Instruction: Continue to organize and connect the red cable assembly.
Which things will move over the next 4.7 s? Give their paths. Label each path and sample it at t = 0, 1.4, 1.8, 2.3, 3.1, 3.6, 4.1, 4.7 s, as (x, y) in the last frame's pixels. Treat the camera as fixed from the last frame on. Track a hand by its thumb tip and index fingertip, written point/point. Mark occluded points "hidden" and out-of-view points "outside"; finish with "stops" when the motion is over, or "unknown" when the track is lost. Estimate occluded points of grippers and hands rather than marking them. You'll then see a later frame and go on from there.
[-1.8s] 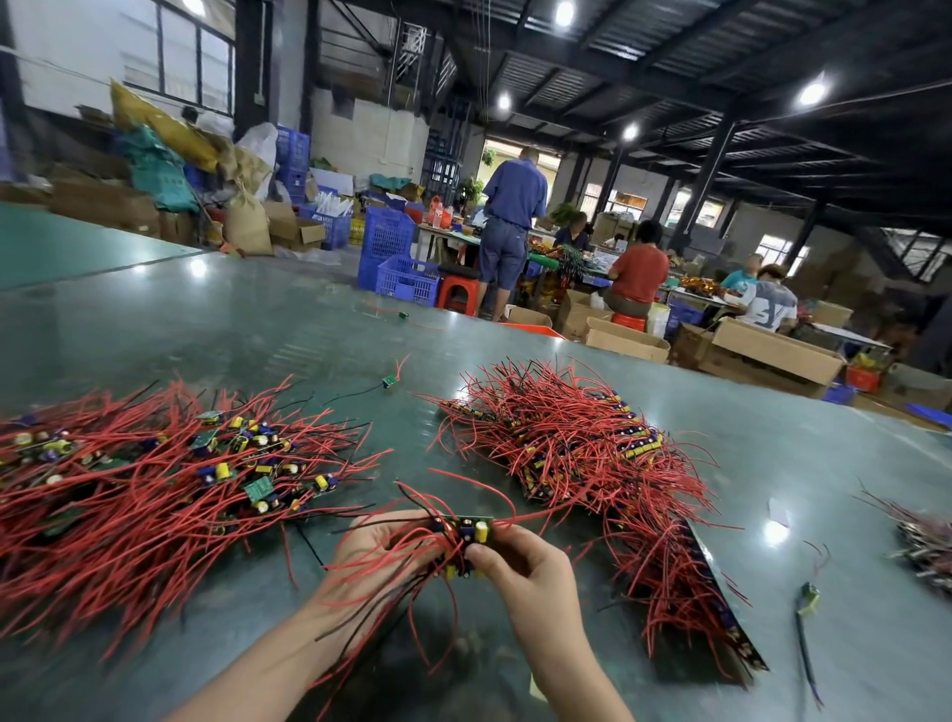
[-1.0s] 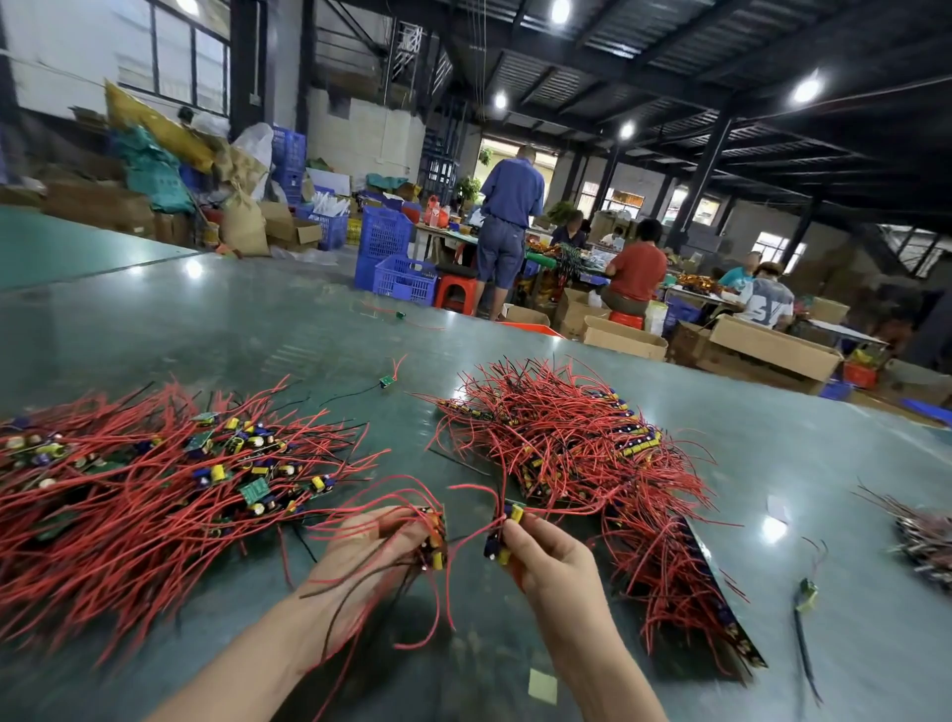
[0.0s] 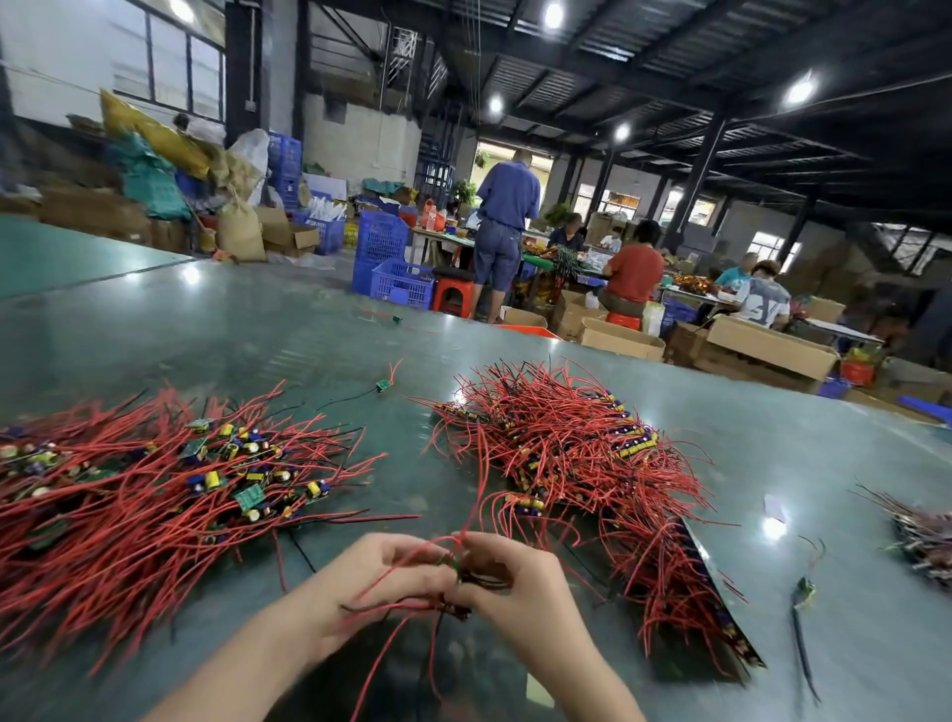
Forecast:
small circuit board with red wires: (467, 578) (467, 555) (467, 557) (485, 542) (594, 510) (471, 555) (474, 552) (451, 573)
small circuit board with red and black wires: (454, 566) (451, 552) (451, 553) (437, 533) stops
small circuit board with red and black wires: (445, 560) (433, 551) (433, 552) (423, 529) (434, 522) stops
left hand: (460, 584)/(460, 577) (458, 564)/(457, 559) (457, 566)/(458, 549) (437, 539)/(442, 537) (355, 523)/(349, 461) (497, 587)/(509, 585) (463, 569)/(471, 589) (472, 580)/(479, 550)
right hand: (445, 595)/(446, 543) (467, 556)/(458, 556) (467, 561)/(450, 564) (484, 542)/(475, 536) (604, 501)/(603, 485) (470, 537)/(461, 535) (490, 531)/(483, 537) (467, 554)/(462, 555)

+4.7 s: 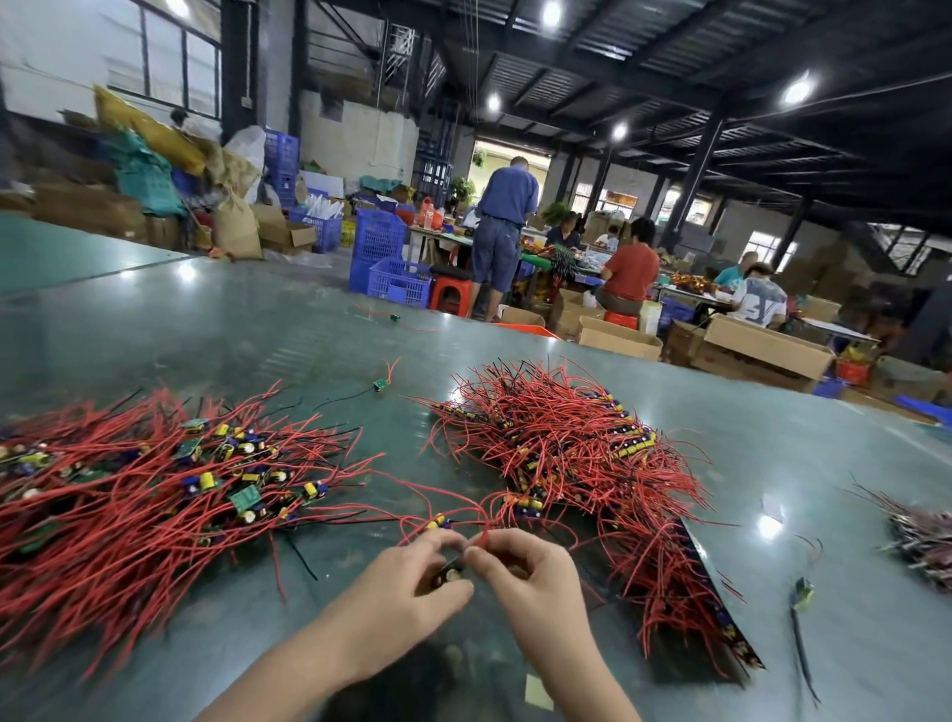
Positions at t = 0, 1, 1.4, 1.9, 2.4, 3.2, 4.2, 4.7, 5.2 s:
small circuit board with red wires: (449, 575) (466, 582) (438, 575) (439, 599) (446, 604) (453, 516) (517, 549) (535, 547) (525, 562)
left hand: (470, 582)/(478, 551) (499, 557)/(472, 599) (472, 554)/(453, 598) (474, 575)/(460, 614) (479, 577)/(461, 599) (462, 545)/(449, 506) (476, 585)/(504, 626) (498, 563)/(532, 637) (497, 604)/(518, 653)
right hand: (465, 555)/(460, 557) (540, 517)/(538, 517) (540, 508)/(538, 505) (552, 506)/(552, 501) (576, 500)/(569, 499) (460, 524)/(415, 536) (526, 508)/(507, 522) (548, 504)/(530, 522) (533, 507)/(515, 532)

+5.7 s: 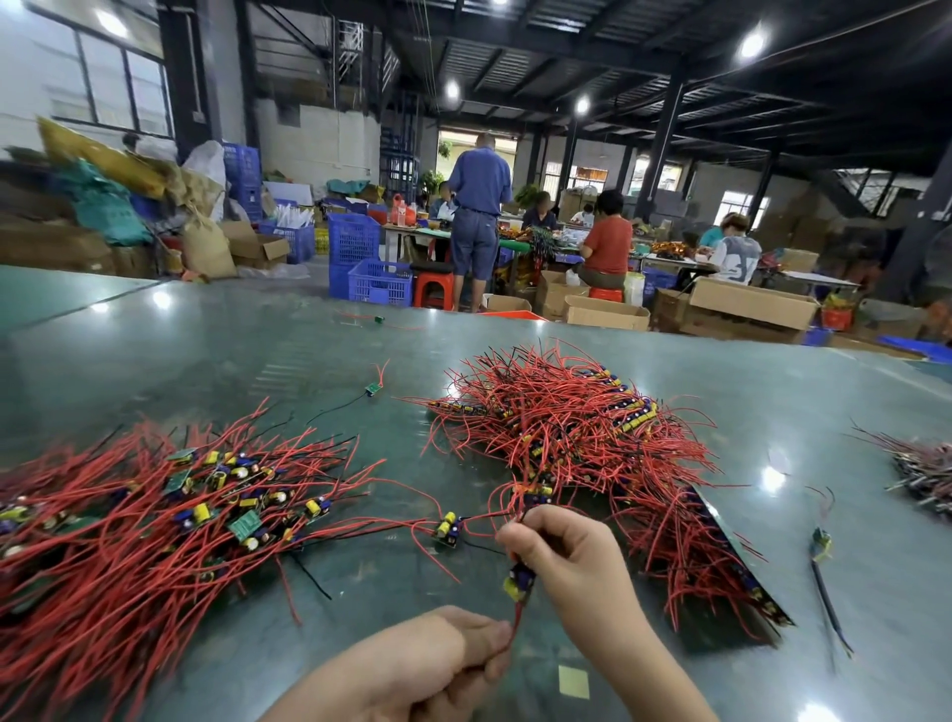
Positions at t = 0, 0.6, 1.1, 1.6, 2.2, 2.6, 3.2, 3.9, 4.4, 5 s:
small circuit board with red wires: (519, 582) (513, 565) (491, 552) (504, 546) (471, 552) (436, 556) (394, 533) (392, 533) (438, 543) (438, 502)
left hand: (521, 620)/(500, 682) (510, 560)/(520, 577) (498, 553)/(516, 568) (502, 551)/(514, 564) (473, 524)/(480, 560) (469, 547)/(446, 558) (433, 520)/(409, 549) (427, 516)/(426, 563) (446, 503)/(456, 561) (457, 547)/(445, 491)
right hand: (495, 531)/(513, 565) (518, 512)/(511, 549) (506, 508)/(495, 542) (501, 522)/(489, 544) (493, 522)/(486, 530) (500, 528)/(506, 564) (535, 504)/(525, 507) (562, 492)/(560, 492) (576, 478)/(554, 484) (514, 501)/(470, 560)

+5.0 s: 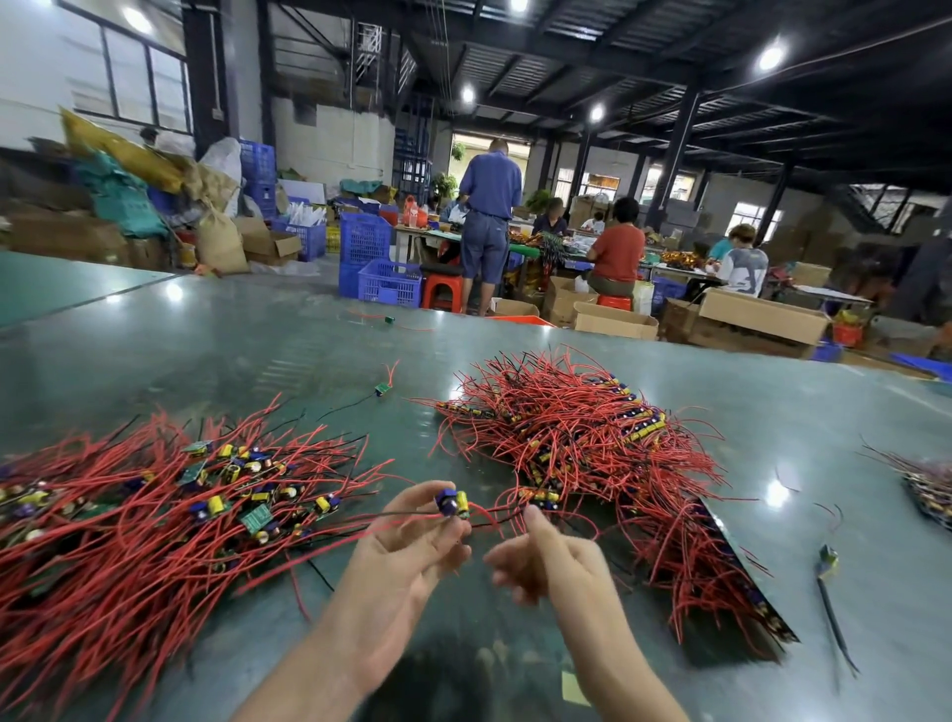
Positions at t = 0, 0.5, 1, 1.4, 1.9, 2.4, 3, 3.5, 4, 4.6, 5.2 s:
small circuit board with red wires: (452, 503) (525, 633) (518, 676) (482, 600) (448, 574) (409, 575) (381, 566) hidden hidden (285, 507) (285, 507)
small circuit board with red and black wires: (460, 527) (460, 527) (460, 527) (460, 527) (460, 527) (460, 527) (460, 527) (460, 527) (460, 527) (461, 542) (521, 529)
small circuit board with red and black wires: (452, 520) (452, 520) (452, 520) (452, 520) (452, 520) (452, 520) (452, 520) (452, 520) (452, 520) (453, 537) (508, 526)
left hand: (472, 548)/(459, 492) (510, 584)/(522, 559) (557, 687)/(547, 676) (504, 567)/(523, 567) (507, 550)/(504, 591) (467, 578)/(449, 602) (443, 565)/(420, 599) (408, 488)/(426, 521) (377, 475)/(383, 449) (474, 546)/(462, 519) (508, 555)/(531, 496)
right hand: (525, 505)/(481, 562) (515, 523)/(494, 538) (623, 525)/(610, 528) (518, 529)/(499, 504) (521, 526)/(497, 542) (524, 550)/(508, 564) (546, 535)/(537, 543) (592, 495)/(563, 503) (579, 500)/(554, 509) (551, 510)/(527, 531) (512, 523)/(502, 536)

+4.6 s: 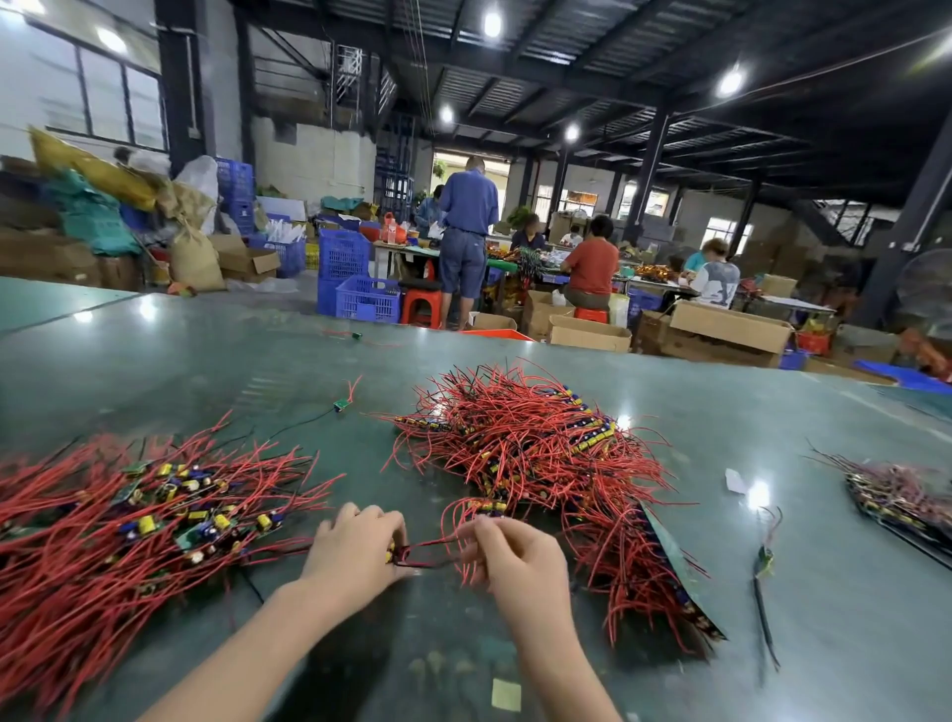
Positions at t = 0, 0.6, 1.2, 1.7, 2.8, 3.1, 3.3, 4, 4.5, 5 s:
small circuit board with red and black wires: (399, 554) (438, 536) (435, 546) (421, 552) (418, 562) (417, 564) (418, 562) (459, 526) (418, 558) (399, 589)
small circuit board with red and black wires: (391, 549) (426, 535) (418, 546) (403, 552) (397, 563) (396, 565) (392, 565) (356, 598) hidden hidden
left hand: (415, 558)/(406, 532) (434, 564)/(451, 505) (408, 576)/(412, 545) (405, 575)/(407, 557) (402, 576)/(410, 573) (412, 577)/(414, 564) (402, 580)/(410, 575) (352, 547)/(355, 530) (413, 575)/(428, 576) (405, 598)/(425, 568)
right hand: (480, 519)/(454, 540) (438, 532)/(427, 545) (423, 554)/(433, 551) (412, 566)/(412, 561) (411, 576)/(409, 574) (410, 581)/(403, 572) (413, 578)/(405, 575) (462, 522)/(454, 525) (426, 544)/(409, 521) (396, 597)/(392, 574)

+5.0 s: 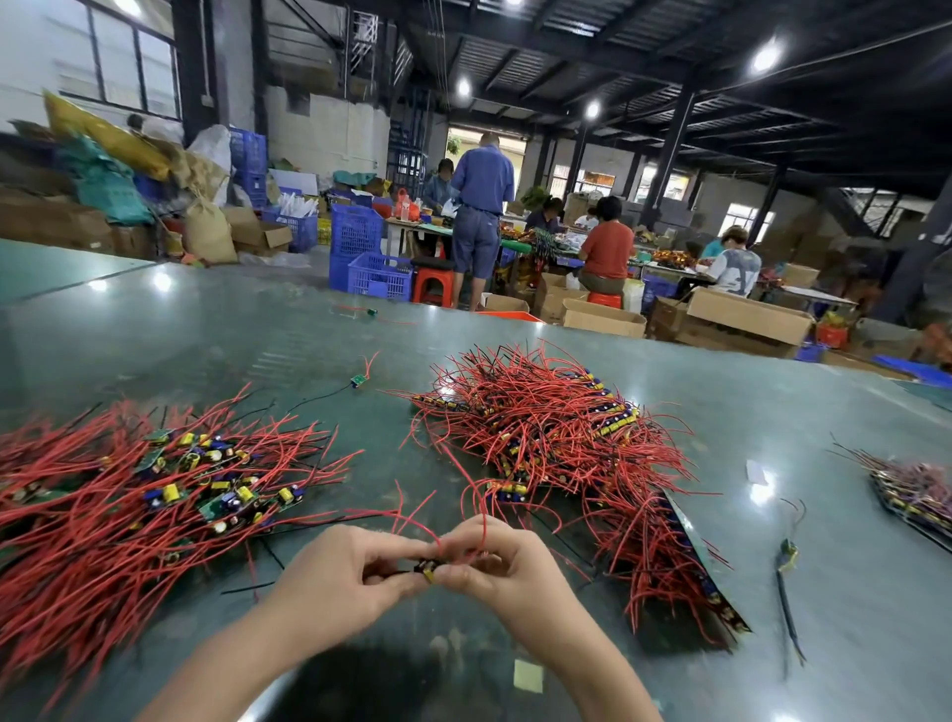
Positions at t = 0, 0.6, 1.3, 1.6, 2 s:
small circuit board with red and black wires: (428, 569) (438, 527) (426, 522) stops
left hand: (431, 577)/(455, 548) (421, 536)/(436, 549) (412, 521)/(429, 536) (402, 524)/(416, 543) (407, 523)/(418, 540)
right hand: (424, 576)/(422, 553) (477, 518)/(472, 515) (526, 490)/(513, 493) (549, 486)/(534, 484) (554, 484)/(546, 477)

